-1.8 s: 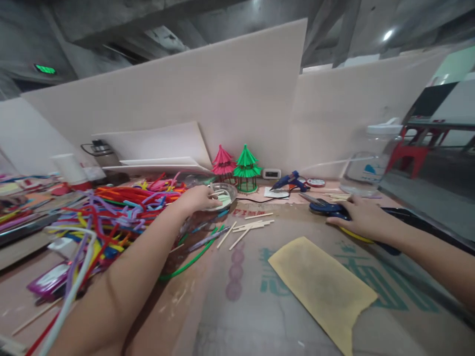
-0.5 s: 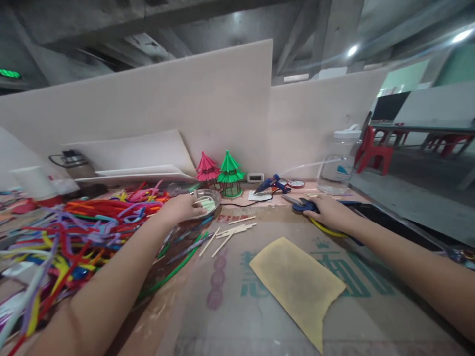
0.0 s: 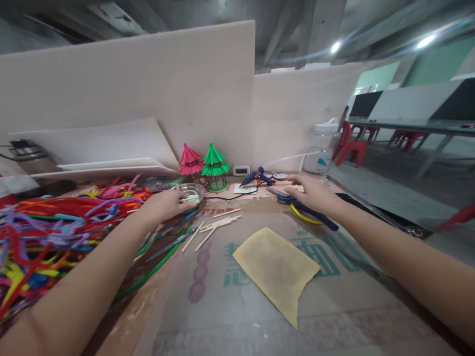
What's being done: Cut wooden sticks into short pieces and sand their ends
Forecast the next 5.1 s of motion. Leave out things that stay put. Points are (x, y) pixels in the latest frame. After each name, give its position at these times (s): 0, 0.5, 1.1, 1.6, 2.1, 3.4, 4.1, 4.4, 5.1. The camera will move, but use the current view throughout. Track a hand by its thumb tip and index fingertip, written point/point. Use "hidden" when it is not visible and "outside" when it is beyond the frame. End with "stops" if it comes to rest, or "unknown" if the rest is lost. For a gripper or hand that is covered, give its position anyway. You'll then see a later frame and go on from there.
wooden stick: (208, 192) (204, 193) (244, 205) (249, 214) hidden (279, 244) (276, 239) (279, 239) (269, 247)
purple pen: hidden hidden hidden hidden hidden (312, 184) (320, 179) (297, 200) (284, 243)
clear triangular ruler: hidden hidden (263, 275) (260, 279) (260, 279) (260, 279) (260, 279) (260, 279) (268, 261)
left hand: (194, 205)/(186, 205) (194, 198)/(194, 200) (250, 212)/(250, 229) (253, 223)/(266, 219) (186, 235)/(188, 236) (258, 241)/(258, 242) (254, 236)/(256, 237) (254, 253)/(257, 257) (262, 299)/(274, 274)
right hand: (285, 188)/(285, 180) (270, 195)/(266, 193) (282, 254)/(266, 249) (250, 239)/(246, 250) unknown

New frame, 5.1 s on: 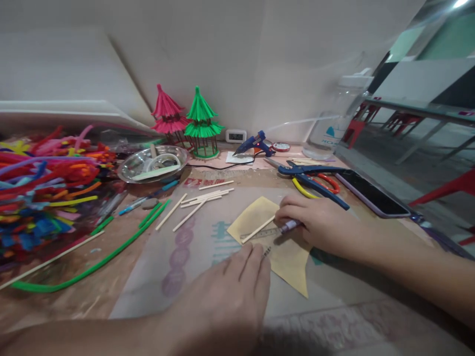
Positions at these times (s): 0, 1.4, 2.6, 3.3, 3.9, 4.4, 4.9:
blue-handled cutting pliers: (307, 177) (307, 177) (307, 177) (299, 166) (309, 152) (348, 131) (348, 131)
wooden stick: (263, 226) (307, 174) (277, 229) (256, 165) (237, 209) (246, 217) (247, 207)
purple pen: (289, 226) (293, 191) stops
left hand: (256, 291)/(270, 260) (262, 240)/(264, 245) (258, 211)/(290, 220) (268, 176)/(266, 185) (264, 149)/(268, 165) (281, 149)/(253, 162) (271, 150)/(256, 159)
right hand: (290, 217)/(276, 222) (279, 197)/(276, 218) (276, 177)/(267, 218) (305, 177)/(296, 173) (308, 174)/(302, 170) (309, 184)/(307, 182) (304, 191)/(300, 182)

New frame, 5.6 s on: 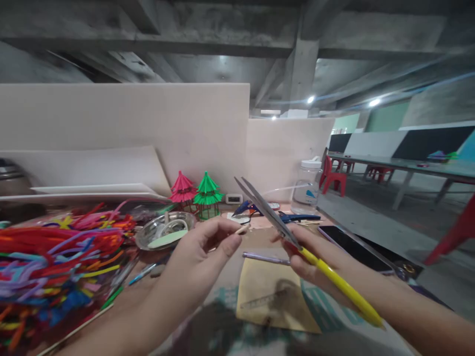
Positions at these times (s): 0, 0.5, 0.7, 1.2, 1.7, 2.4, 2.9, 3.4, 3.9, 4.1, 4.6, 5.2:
wooden stick: (239, 231) (214, 258) (215, 261) (214, 267) (240, 241) (210, 262) (240, 237) (237, 235) (241, 238) (242, 240) (241, 242) (239, 244)
scissors with yellow and orange handles: (301, 249) (293, 262) (294, 261) (295, 265) (294, 256) (294, 261) (299, 254) (296, 253) (296, 262) (294, 254) (293, 257) (293, 261)
left hand: (242, 234)/(244, 239) (238, 247)/(253, 255) (242, 248)/(251, 269) (239, 256)/(252, 276) (245, 240)/(255, 257) (236, 253)/(255, 255) (245, 237)/(255, 254) (242, 231)/(247, 257) (241, 240)/(243, 277) (241, 237)/(245, 265) (240, 239)/(245, 257) (241, 245)/(245, 260)
right hand: (283, 258)/(276, 243) (274, 291)/(267, 242) (272, 299)/(267, 241) (275, 305)/(270, 253) (279, 289)/(267, 239) (280, 300)/(268, 243) (283, 282)/(270, 239) (282, 285)/(265, 238) (280, 302)/(262, 244) (278, 277)/(274, 244) (284, 291)/(267, 240) (278, 294)/(267, 252)

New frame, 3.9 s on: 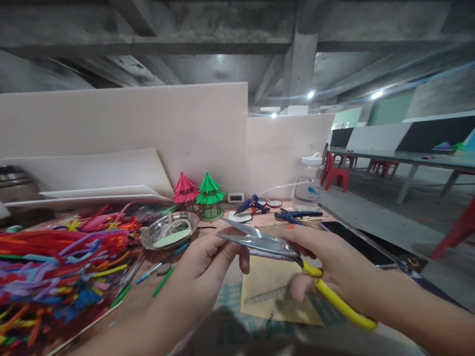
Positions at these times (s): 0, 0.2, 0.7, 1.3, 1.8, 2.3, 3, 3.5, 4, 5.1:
wooden stick: (242, 235) (244, 237) (243, 238) (241, 240) (240, 242) (279, 257) (317, 272) (330, 284) (325, 283) (296, 265)
scissors with yellow and orange handles: (296, 256) (295, 250) (294, 252) (295, 256) (305, 234) (300, 239) stops
left hand: (243, 236)/(245, 272) (243, 234)/(248, 261) (241, 235)/(247, 253) (243, 241)/(247, 256) (242, 238)/(219, 266) unknown
right hand: (283, 296)/(264, 241) (280, 272)/(275, 241) (286, 285)/(268, 236) (280, 288)/(269, 248) (302, 238)/(296, 227) (284, 249)/(274, 280) (295, 301)/(300, 316) (300, 296)/(303, 309) (300, 298)/(303, 310) (290, 269)/(293, 277)

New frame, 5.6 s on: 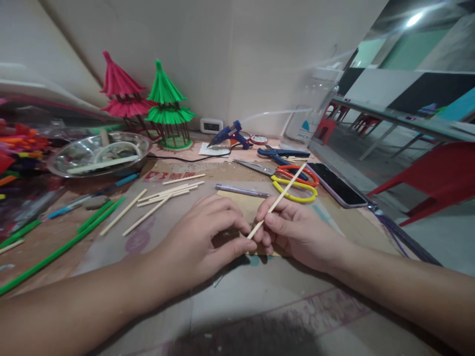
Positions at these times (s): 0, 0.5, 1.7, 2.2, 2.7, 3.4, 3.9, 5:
wooden stick: (277, 202) (262, 201) (247, 227) (241, 238) (241, 240) (242, 241) (249, 224) (237, 234)
clear triangular ruler: (225, 271) (225, 271) (236, 254) (234, 254) (237, 255) (238, 256) (236, 246) (237, 256)
yellow sandpaper sheet: (249, 221) (249, 221) (249, 221) (249, 221) (249, 221) (249, 221) (247, 223) (248, 195)
left hand: (254, 240)/(249, 242) (217, 222)/(207, 239) (220, 308)/(237, 297) (224, 303)/(241, 278) (217, 304)/(240, 266) (220, 306)/(238, 272) (223, 269)/(221, 257) (216, 310)/(233, 271)
right hand: (264, 217)/(260, 220) (282, 193)/(284, 192) (261, 231)/(246, 229) (258, 237)/(241, 240) (260, 240)/(241, 243) (254, 241)/(240, 242) (258, 227)/(249, 226) (251, 233)/(234, 235)

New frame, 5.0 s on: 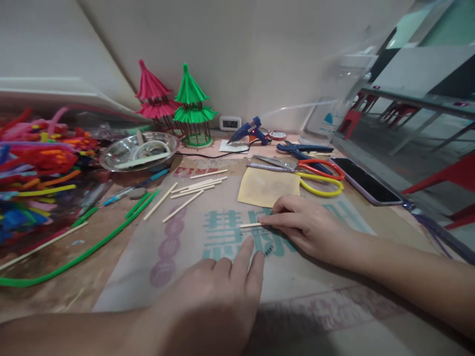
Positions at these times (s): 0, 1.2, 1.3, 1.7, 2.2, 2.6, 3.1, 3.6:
wooden stick: (260, 224) (257, 228) (256, 228) (258, 228) (270, 224) (273, 223) (280, 222) (280, 222)
purple pen: (272, 168) (272, 168) (272, 168) (272, 168) (272, 168) (272, 168) (264, 164) (355, 173)
left hand: (245, 289)/(258, 258) (241, 287)/(248, 265) (243, 287)/(249, 263) (236, 283)/(244, 265) (215, 289)/(239, 271) (213, 286)/(240, 273) unknown
right hand: (275, 223)/(258, 225) (278, 226)/(257, 230) (279, 226)/(257, 230) (280, 227)/(257, 230) (283, 218)/(279, 227) (285, 218)/(281, 231) (282, 167)/(279, 170) (304, 174)/(315, 176)

